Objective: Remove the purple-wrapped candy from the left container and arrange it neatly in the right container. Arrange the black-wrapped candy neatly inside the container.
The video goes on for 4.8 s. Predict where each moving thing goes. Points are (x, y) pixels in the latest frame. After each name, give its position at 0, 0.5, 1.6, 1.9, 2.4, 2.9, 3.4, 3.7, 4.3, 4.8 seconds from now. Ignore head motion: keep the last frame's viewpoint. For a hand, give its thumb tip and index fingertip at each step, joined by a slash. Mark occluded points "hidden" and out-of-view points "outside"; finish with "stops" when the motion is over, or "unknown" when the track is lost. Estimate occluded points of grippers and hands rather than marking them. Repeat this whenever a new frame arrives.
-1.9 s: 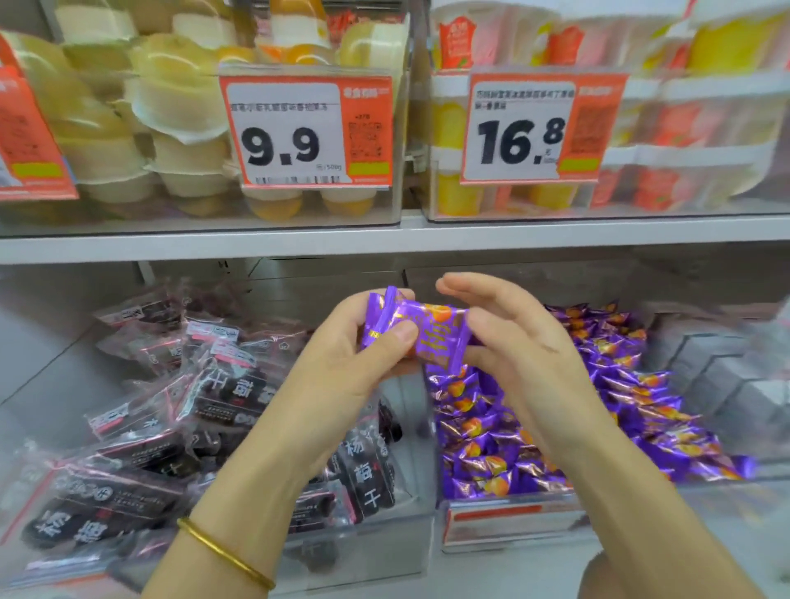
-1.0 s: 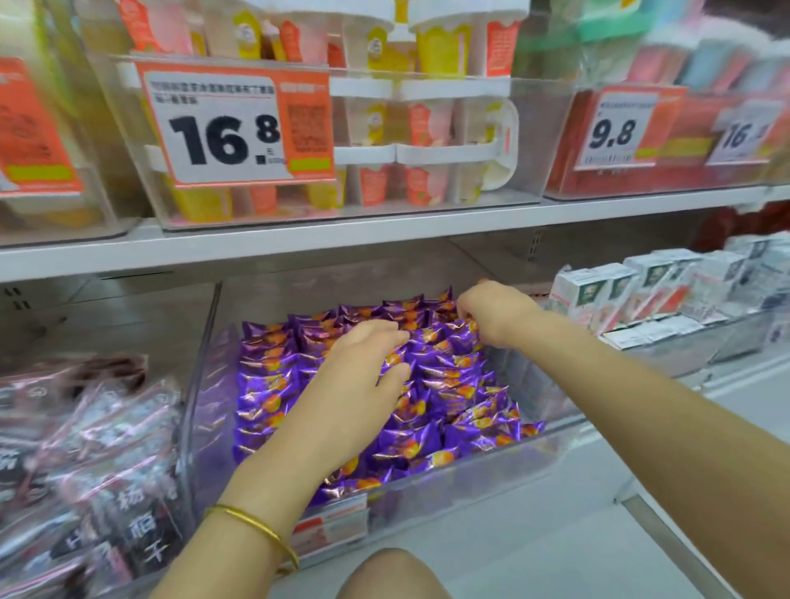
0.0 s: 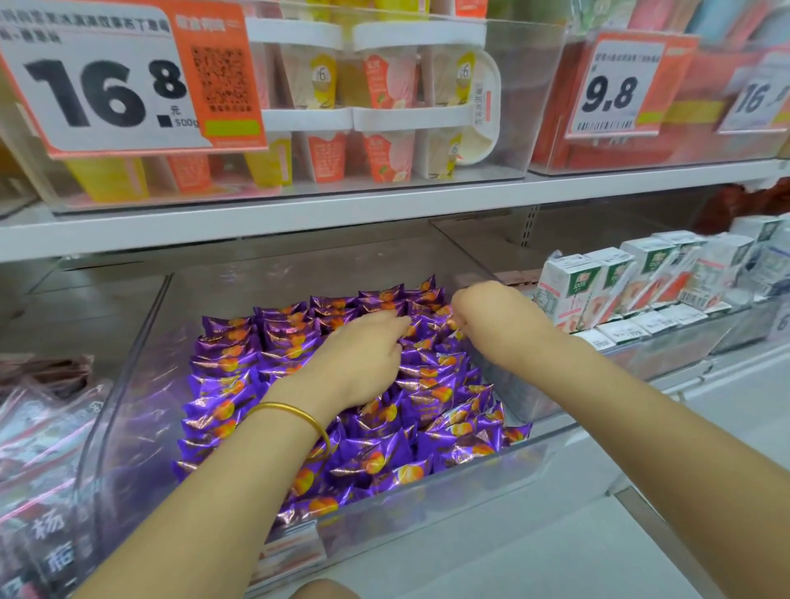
purple-wrapped candies: (444, 326) (426, 333) (433, 329) (431, 330) (436, 329) (436, 329) hidden hidden hidden hidden
clear bin of purple candies: (333, 401) (333, 401) (333, 401) (333, 401) (333, 401) (333, 401) (333, 401) (333, 401) (381, 406) (374, 361)
left hand: (397, 337)/(411, 313) (391, 341)/(417, 329) (422, 350)/(425, 319) (423, 346)/(428, 330) (424, 349)/(424, 329) (420, 352)/(414, 315) (290, 371)/(287, 329) (318, 417)/(302, 360) (206, 445)/(196, 396) (120, 390)/(111, 331)
right hand: (477, 325)/(472, 329) (446, 349)/(443, 351) (461, 329)/(455, 321) (456, 334)/(450, 322) (458, 315)/(456, 309) (463, 330)/(432, 310) (390, 367)/(387, 333) (353, 410)/(355, 348) (337, 508)/(361, 499) (324, 418)/(347, 413)

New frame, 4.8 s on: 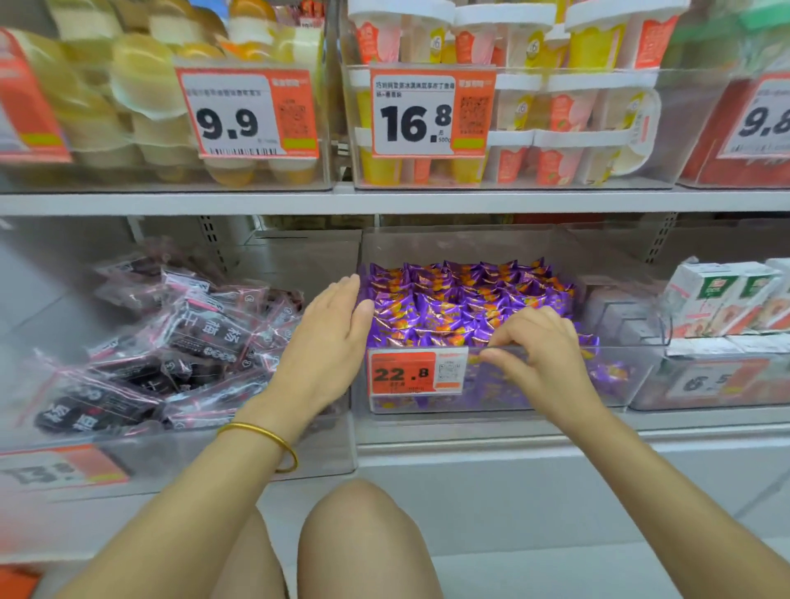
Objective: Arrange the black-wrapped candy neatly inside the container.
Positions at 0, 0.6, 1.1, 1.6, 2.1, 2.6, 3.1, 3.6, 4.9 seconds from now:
black-wrapped candy packet: hidden hidden (249, 396) (261, 403) (275, 417) (295, 428) stops
black-wrapped candy packet: (307, 389) (307, 389) (306, 395) (274, 342) (280, 331) (296, 385) stops
black-wrapped candy packet: hidden hidden hidden hidden hidden (280, 332) (305, 342) (309, 357) (311, 378)
black-wrapped candy packet: hidden hidden hidden hidden hidden hidden hidden (239, 366) (297, 365)
left hand: (366, 299)/(356, 266) (259, 399)/(255, 376) (197, 407)/(202, 403) (240, 367)/(237, 354) (291, 389)/(276, 349) (275, 386)/(257, 351) (253, 353)/(284, 370) (226, 366)/(226, 363) (270, 316)/(264, 316)
right hand: (481, 347)/(492, 351) (360, 324)/(359, 320) (305, 358)/(295, 332) (298, 319)/(282, 300) (292, 317)/(299, 294) (309, 345)/(296, 361) (305, 352)/(289, 307) (293, 350)/(299, 330) (276, 353)/(278, 340)

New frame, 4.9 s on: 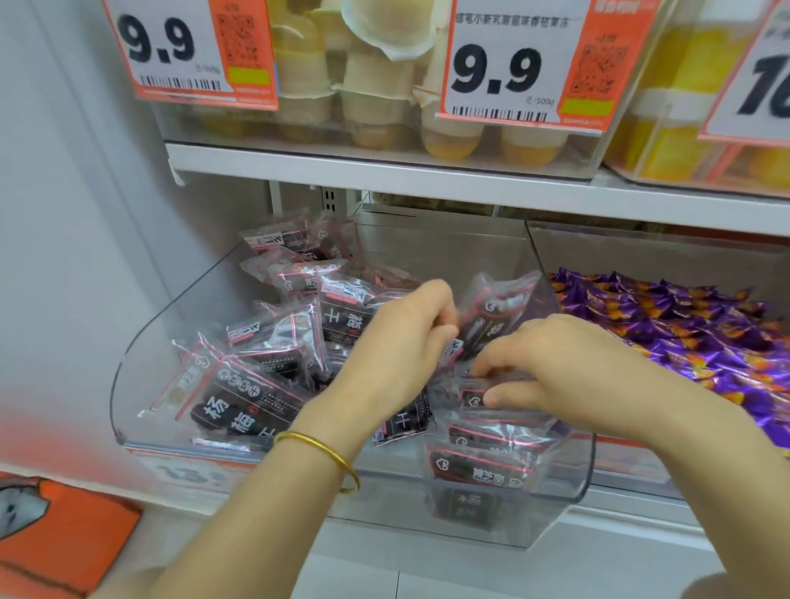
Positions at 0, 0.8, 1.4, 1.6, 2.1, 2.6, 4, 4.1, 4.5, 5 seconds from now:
black-wrapped candy packet: (475, 395) (498, 401) stops
black-wrapped candy packet: (494, 311) (476, 356) (481, 365) (492, 361) stops
black-wrapped candy packet: (352, 321) (393, 319) (476, 286) (488, 307) (498, 314) (501, 320) (487, 318) (487, 320) (477, 330) (475, 332)
black-wrapped candy packet: hidden hidden hidden hidden hidden (470, 301) (486, 306) (491, 313) (476, 318) (472, 320)
black-wrapped candy packet: (402, 414) (402, 414) (402, 414) (402, 414) (402, 414) (402, 414) (402, 414) (402, 414) (402, 414) (399, 386)
left hand: (448, 329)/(447, 330) (383, 305)/(398, 258) (451, 288)/(439, 281) (464, 312)/(452, 305) (468, 321)/(466, 327) (471, 297)/(472, 283) (481, 296)/(484, 291) (484, 299)/(486, 291) (432, 281)/(439, 287) (393, 362)/(395, 333)
right hand: (464, 383)/(456, 361) (474, 342)/(477, 330) (481, 334)/(473, 320) (501, 331)/(497, 261) (487, 311)/(472, 309) (494, 309)/(475, 308) (485, 319)/(490, 311) (486, 315)/(486, 301) (480, 322)/(485, 322) (482, 322)/(487, 325)

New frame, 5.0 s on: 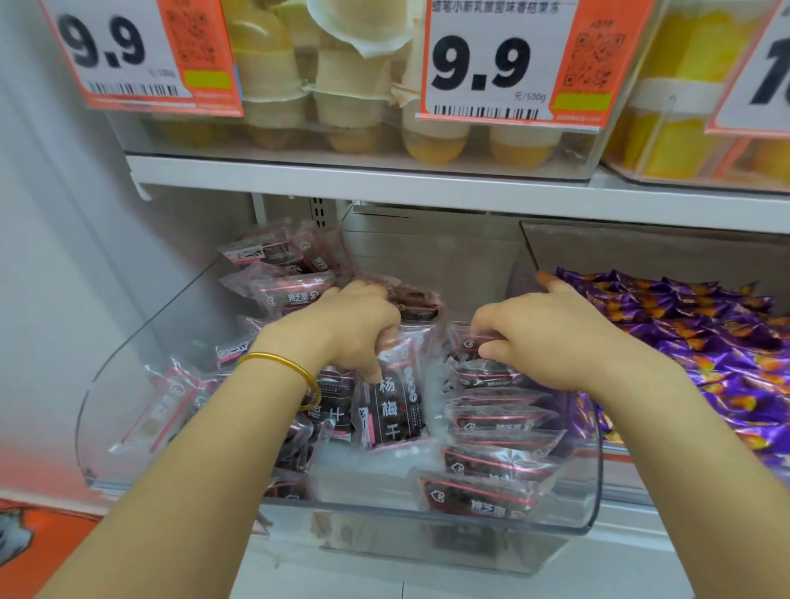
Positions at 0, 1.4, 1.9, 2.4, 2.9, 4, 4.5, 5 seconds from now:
black-wrapped candy packet: (469, 346) (476, 343) (482, 336) stops
black-wrapped candy packet: (393, 401) (467, 276) (482, 305) (481, 283) (481, 283) (481, 283) hidden hidden
black-wrapped candy packet: hidden (414, 324) (414, 324) (414, 324) (414, 324) (426, 307) (463, 284) (453, 285)
left hand: (385, 376)/(386, 345) (444, 254)/(452, 221) (475, 316)/(479, 290) (382, 305)/(385, 271) (381, 305)/(391, 281) (430, 284)/(423, 268) (460, 271)/(461, 242) (426, 275)/(461, 243)
right hand: (478, 332)/(483, 333) (482, 331)/(481, 333) (478, 297)/(476, 268) (465, 307)/(476, 316) (466, 308)/(474, 304) (465, 305)/(469, 319) (474, 302)/(483, 315) (506, 296)/(477, 273)

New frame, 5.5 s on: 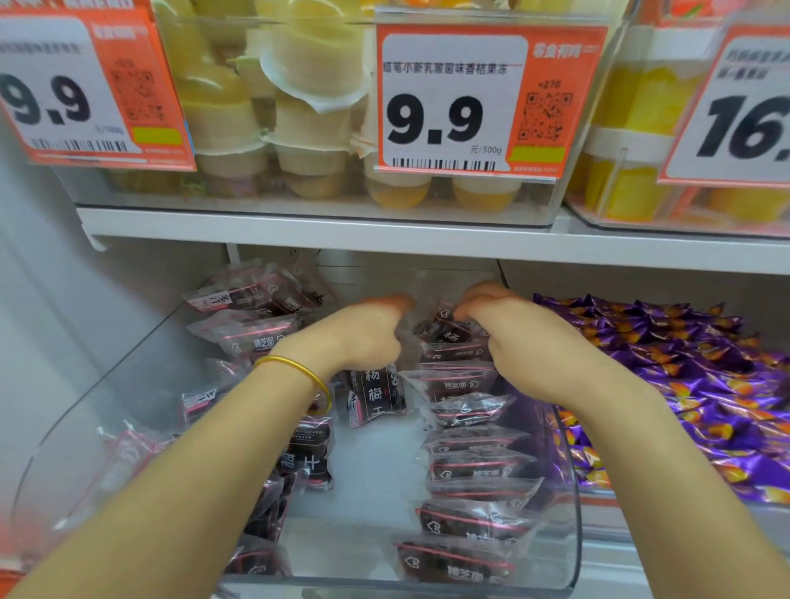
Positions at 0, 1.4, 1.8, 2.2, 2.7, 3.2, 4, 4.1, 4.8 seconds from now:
black-wrapped candy packet: (374, 390) (398, 429) (398, 429) (398, 429) (386, 420) (388, 405) (333, 404) (323, 413) (346, 465)
black-wrapped candy packet: (174, 503) (174, 503) (174, 503) (174, 503) (174, 503) (174, 503) (212, 498) (212, 498) (347, 521)
left hand: (394, 337)/(415, 305) (482, 328)/(488, 302) (454, 289)/(449, 277) (460, 378)/(424, 353) (379, 327)/(382, 349) (400, 366)/(409, 351) (198, 451)/(181, 404) (200, 468)/(176, 439) (263, 484)/(273, 471)
right hand: (502, 331)/(461, 318) (534, 324)/(501, 305) (524, 325)/(493, 306) (530, 331)/(500, 302) (488, 333)/(458, 306) (448, 358)/(412, 327) (350, 371)/(338, 351) (340, 373)/(328, 353) (361, 460)/(328, 448)

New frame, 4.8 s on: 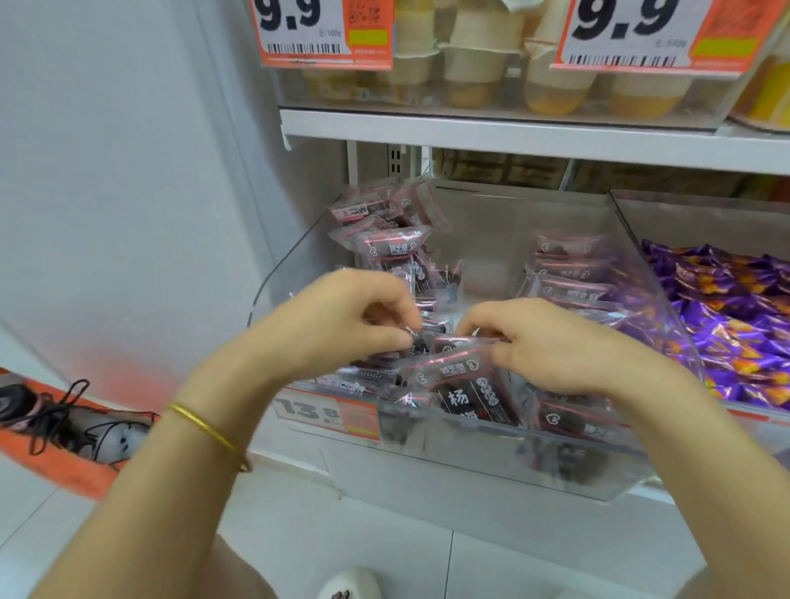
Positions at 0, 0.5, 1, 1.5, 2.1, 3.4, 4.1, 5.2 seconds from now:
black-wrapped candy packet: (467, 348) (463, 351) (467, 355) (475, 375) (487, 368) stops
black-wrapped candy packet: (467, 390) (465, 388) (468, 398) (469, 412) (480, 408) stops
black-wrapped candy packet: (381, 297) (381, 297) (364, 326) (428, 289) (484, 320) (502, 283) (520, 244) (505, 330)
black-wrapped candy packet: hidden hidden hidden hidden hidden (446, 330) (479, 358) (482, 358)
black-wrapped candy packet: hidden hidden hidden hidden hidden hidden (403, 258) (435, 276)
left hand: (410, 343)/(420, 333) (332, 371)/(337, 366) (331, 326)/(330, 326) (393, 214)/(386, 221) (476, 273)/(465, 282) (436, 294)/(439, 271) (476, 335)/(469, 332) (417, 258)/(417, 245)
right hand: (479, 347)/(449, 336) (448, 370)/(446, 338) (466, 375)/(440, 340) (478, 396)/(445, 359) (506, 328)/(508, 340) (512, 233)/(530, 247) (525, 258)/(531, 220) (456, 291)/(489, 264)

